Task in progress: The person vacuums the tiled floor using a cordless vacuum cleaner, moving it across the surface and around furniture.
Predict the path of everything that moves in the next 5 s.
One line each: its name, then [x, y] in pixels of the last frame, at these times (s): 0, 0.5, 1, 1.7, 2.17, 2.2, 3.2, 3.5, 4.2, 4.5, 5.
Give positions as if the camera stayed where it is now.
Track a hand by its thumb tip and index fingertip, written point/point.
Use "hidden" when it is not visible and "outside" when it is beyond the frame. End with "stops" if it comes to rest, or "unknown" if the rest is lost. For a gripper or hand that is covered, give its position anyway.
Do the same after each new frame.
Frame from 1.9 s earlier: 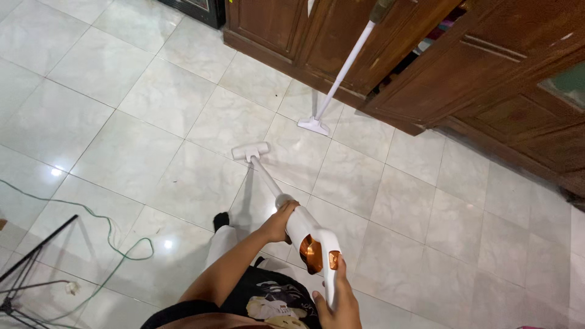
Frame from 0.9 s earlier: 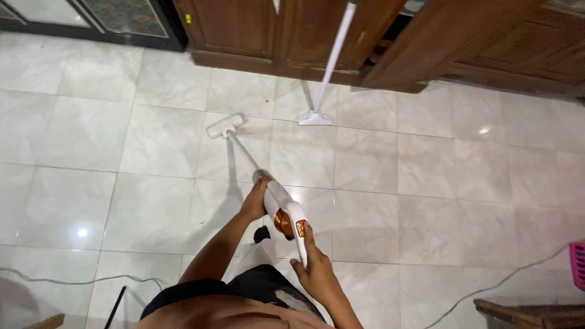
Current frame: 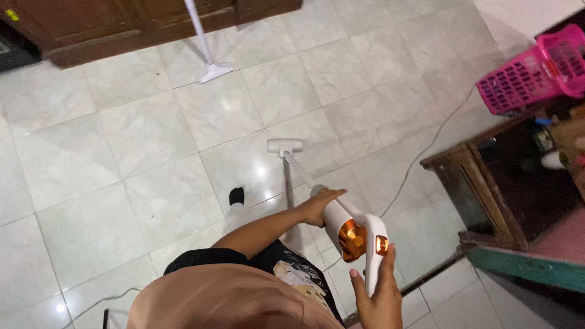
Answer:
white and copper cordless stick vacuum: [335, 215] [330, 214] [262, 192] [265, 182] [301, 185] [301, 186] [343, 208] [344, 187] [319, 200] [322, 175] [354, 150]
left hand: [323, 228]/[343, 189] [316, 224]/[338, 196] [257, 201]/[276, 176] [257, 196]/[280, 172] [291, 196]/[317, 183] [292, 196]/[317, 183] [323, 214]/[353, 206] [329, 194]/[354, 184] [298, 217]/[329, 198] [306, 192]/[333, 174] [342, 169]/[361, 146]
right hand: [353, 268]/[395, 243] [347, 277]/[395, 266] [254, 244]/[282, 228] [252, 231]/[293, 219] [276, 223]/[313, 225] [277, 223]/[313, 223] [313, 246]/[357, 249] [322, 220]/[359, 221] [315, 241]/[352, 223] [321, 214]/[355, 195] [365, 184]/[392, 161]

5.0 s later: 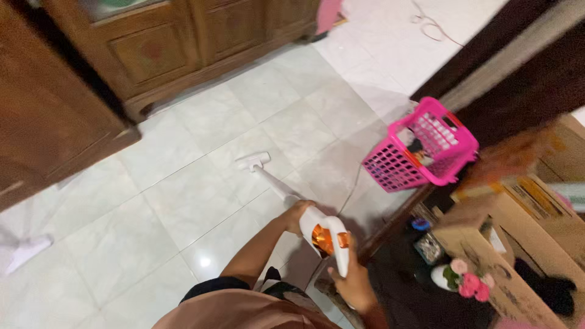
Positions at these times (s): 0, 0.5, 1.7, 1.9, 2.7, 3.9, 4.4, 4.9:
white and copper cordless stick vacuum: [311, 220] [329, 214] outside outside outside outside outside outside
left hand: [307, 240]/[322, 206] [332, 232]/[320, 195] outside outside outside outside outside outside
right hand: [330, 269]/[353, 231] [382, 246]/[377, 197] outside outside/[202, 324] outside outside outside outside

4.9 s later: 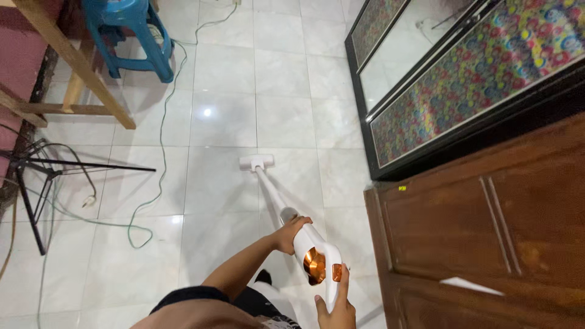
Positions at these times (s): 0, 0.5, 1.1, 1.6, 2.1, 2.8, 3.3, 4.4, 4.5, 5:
white and copper cordless stick vacuum: [306, 239] [334, 197] [316, 124] [335, 86] [363, 67] [357, 38] [356, 59] [348, 104] [347, 102] [353, 74]
left hand: [297, 252]/[312, 223] [328, 212]/[336, 183] [312, 142]/[318, 118] [325, 109]/[337, 79] [355, 86]/[362, 63] [348, 69]/[349, 42] [348, 86]/[347, 61] [341, 129]/[343, 101] [340, 127]/[342, 98] [350, 92]/[348, 72]
right hand: [319, 297]/[348, 261] [354, 245]/[379, 217] [331, 152]/[350, 127] [360, 108]/[374, 95] [395, 87]/[402, 74] [390, 41]/[394, 31] [389, 66]/[393, 53] [385, 118]/[391, 100] [385, 116]/[390, 99] [391, 82]/[395, 68]

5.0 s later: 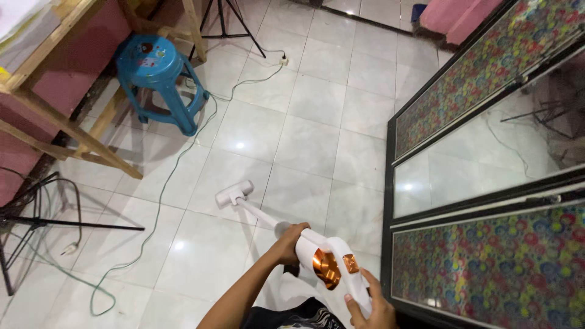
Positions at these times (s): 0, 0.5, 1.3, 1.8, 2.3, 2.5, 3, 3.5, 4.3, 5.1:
white and copper cordless stick vacuum: [309, 246] [309, 197] [341, 206] [302, 246] [280, 312] outside outside outside outside outside
left hand: [306, 261]/[311, 231] [303, 216]/[306, 186] [338, 224]/[337, 200] [309, 260]/[296, 230] [281, 321]/[275, 280] outside/[278, 297] outside outside outside outside/[423, 314]
right hand: [346, 294]/[362, 266] [345, 232]/[351, 210] [394, 236]/[398, 212] [368, 273]/[356, 238] outside outside outside outside outside outside

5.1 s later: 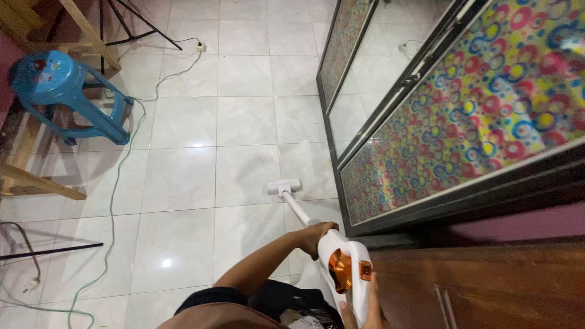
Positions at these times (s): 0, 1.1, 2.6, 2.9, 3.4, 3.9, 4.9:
white and copper cordless stick vacuum: [331, 246] [341, 139] [296, 230] [301, 197] [280, 168] [245, 150] [201, 147]
left hand: [316, 260]/[338, 230] [334, 161]/[338, 135] [304, 247]/[288, 215] [307, 209]/[294, 187] [286, 181]/[272, 161] [251, 164]/[239, 142] [214, 165]/[202, 141]
right hand: [347, 304]/[376, 275] [373, 162]/[384, 126] [347, 268]/[333, 222] [349, 219]/[338, 185] [321, 180]/[308, 149] [279, 162]/[273, 134] [221, 159]/[224, 135]

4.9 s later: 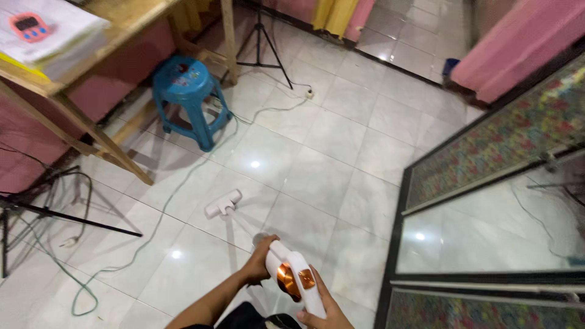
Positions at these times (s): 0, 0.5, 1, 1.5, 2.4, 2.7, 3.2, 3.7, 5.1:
white and copper cordless stick vacuum: [278, 258] outside outside outside [365, 277] [359, 249] [346, 241] [368, 262] [330, 304]
left hand: [278, 271]/[279, 239] outside/[319, 324] outside outside [352, 293]/[361, 258] [349, 263]/[354, 233] [340, 253]/[333, 224] [356, 278]/[348, 241] [330, 314]/[318, 277]
right hand: [298, 312]/[309, 267] outside outside outside outside/[421, 294] [400, 290]/[406, 253] [389, 280]/[384, 240] [427, 307]/[414, 258] outside/[374, 312]

